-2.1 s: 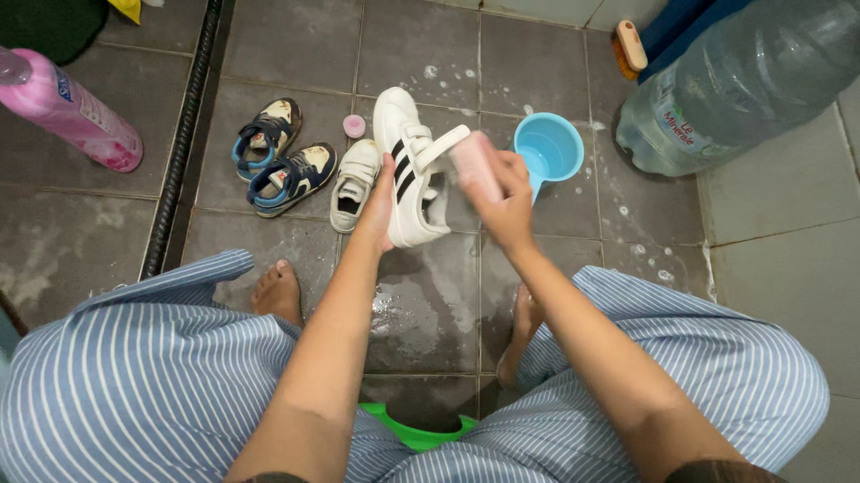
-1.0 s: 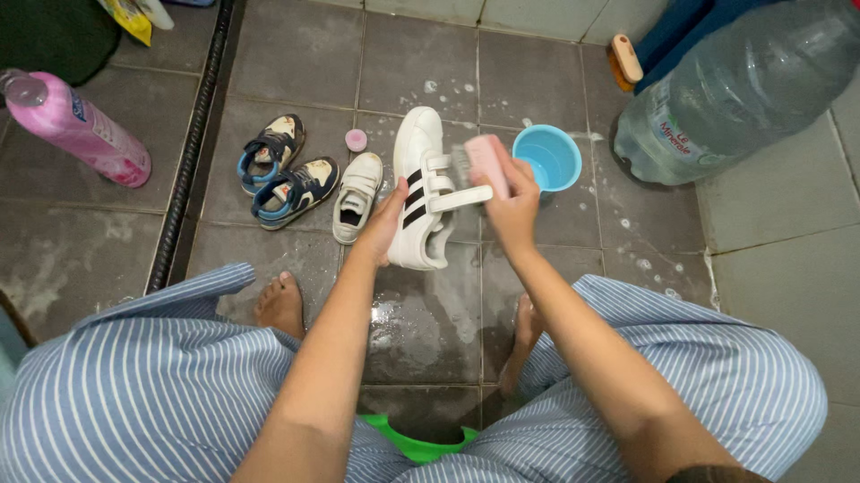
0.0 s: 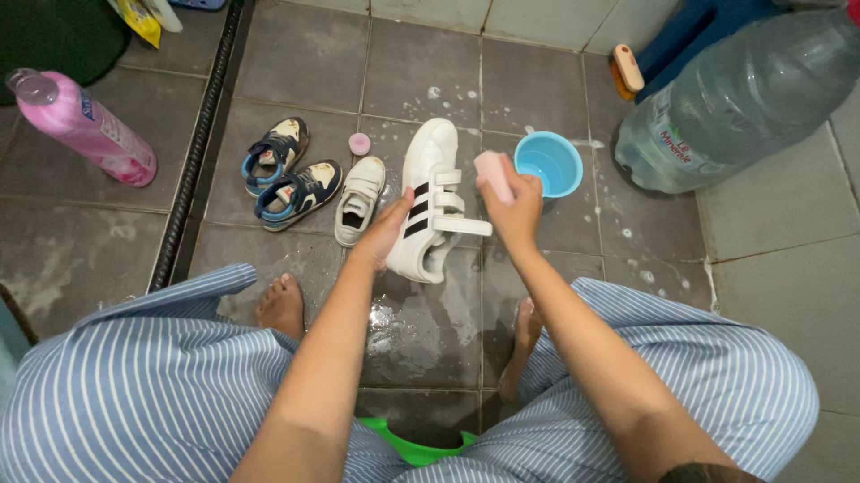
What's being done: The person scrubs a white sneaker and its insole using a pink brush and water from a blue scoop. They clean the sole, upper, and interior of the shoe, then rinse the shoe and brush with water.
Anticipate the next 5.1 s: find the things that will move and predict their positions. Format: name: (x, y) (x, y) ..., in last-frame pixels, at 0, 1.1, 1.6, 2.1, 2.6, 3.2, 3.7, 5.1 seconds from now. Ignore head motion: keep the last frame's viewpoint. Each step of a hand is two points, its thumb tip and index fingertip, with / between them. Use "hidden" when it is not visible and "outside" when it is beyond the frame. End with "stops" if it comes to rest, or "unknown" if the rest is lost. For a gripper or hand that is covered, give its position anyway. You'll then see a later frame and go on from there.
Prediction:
white sneaker with black stripes: (427, 203) (420, 202) (423, 203) (425, 203) (424, 189) (439, 197) (426, 193) (431, 170)
pink scrub brush: (493, 178) (476, 186) (485, 166) (472, 163) (456, 190) (501, 151) (463, 187) (481, 166)
left hand: (408, 190)/(430, 200) (402, 187)/(425, 197) (405, 191)/(421, 196) (420, 192)/(422, 189) (436, 190)/(414, 157) (445, 202)/(423, 161) (441, 217)/(414, 163) (428, 195)/(406, 151)
right hand: (478, 179)/(502, 150) (464, 189)/(485, 165) (478, 174)/(497, 145) (460, 185)/(473, 148) (445, 212)/(450, 170) (486, 160)/(516, 125) (453, 208)/(464, 164) (467, 187)/(483, 143)

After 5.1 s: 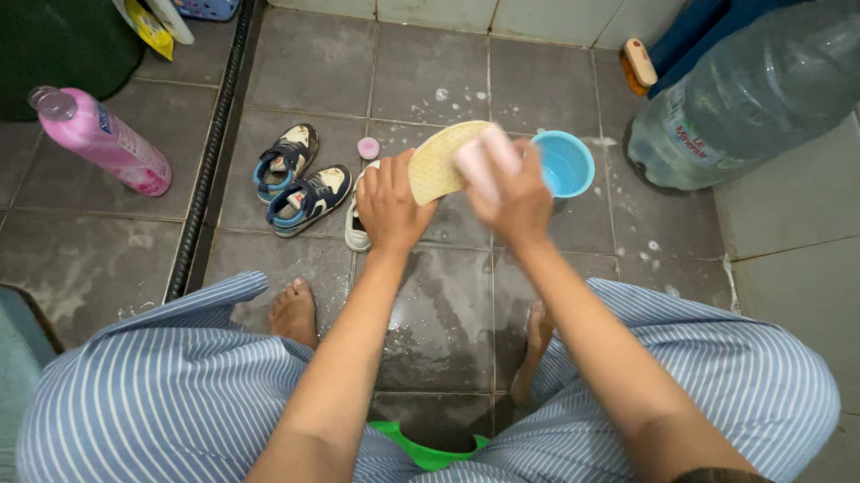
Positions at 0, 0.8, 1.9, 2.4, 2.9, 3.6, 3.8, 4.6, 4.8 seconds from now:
white sneaker with black stripes: (435, 169) (442, 166) (448, 155) (443, 161) (447, 171) (466, 150) (448, 168) (440, 158) (437, 159)
pink scrub brush: (486, 162) (490, 153) (450, 193) (483, 175) (514, 138) (448, 180) (518, 140) (501, 156) (466, 177)
right hand: (473, 184)/(487, 139) (477, 174)/(488, 132) (440, 216)/(440, 178) (472, 197)/(485, 153) (488, 157)/(511, 120) (439, 201)/(448, 158) (493, 154)/(521, 113) (489, 170)/(505, 130) (459, 189)/(473, 148)

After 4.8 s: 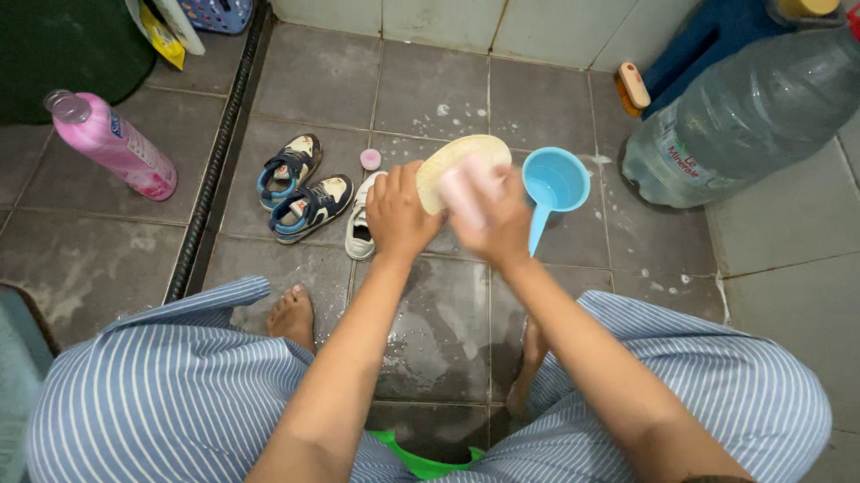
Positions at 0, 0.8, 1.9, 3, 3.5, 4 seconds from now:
white sneaker with black stripes: (443, 174) (454, 189) (449, 181) (445, 157) (463, 198) (425, 190)
pink scrub brush: (470, 192) (515, 161) (510, 166) (535, 161) (511, 173) (473, 172)
left hand: (444, 206)/(422, 162) (443, 213)/(434, 174) (443, 204)/(429, 165) (457, 193)/(404, 158) (461, 188)/(438, 167) (436, 177)/(426, 172)
right hand: (463, 203)/(478, 165) (494, 172)/(522, 141) (495, 180)/(519, 146) (550, 154)/(532, 149) (525, 160)/(496, 161) (460, 185)/(494, 148)

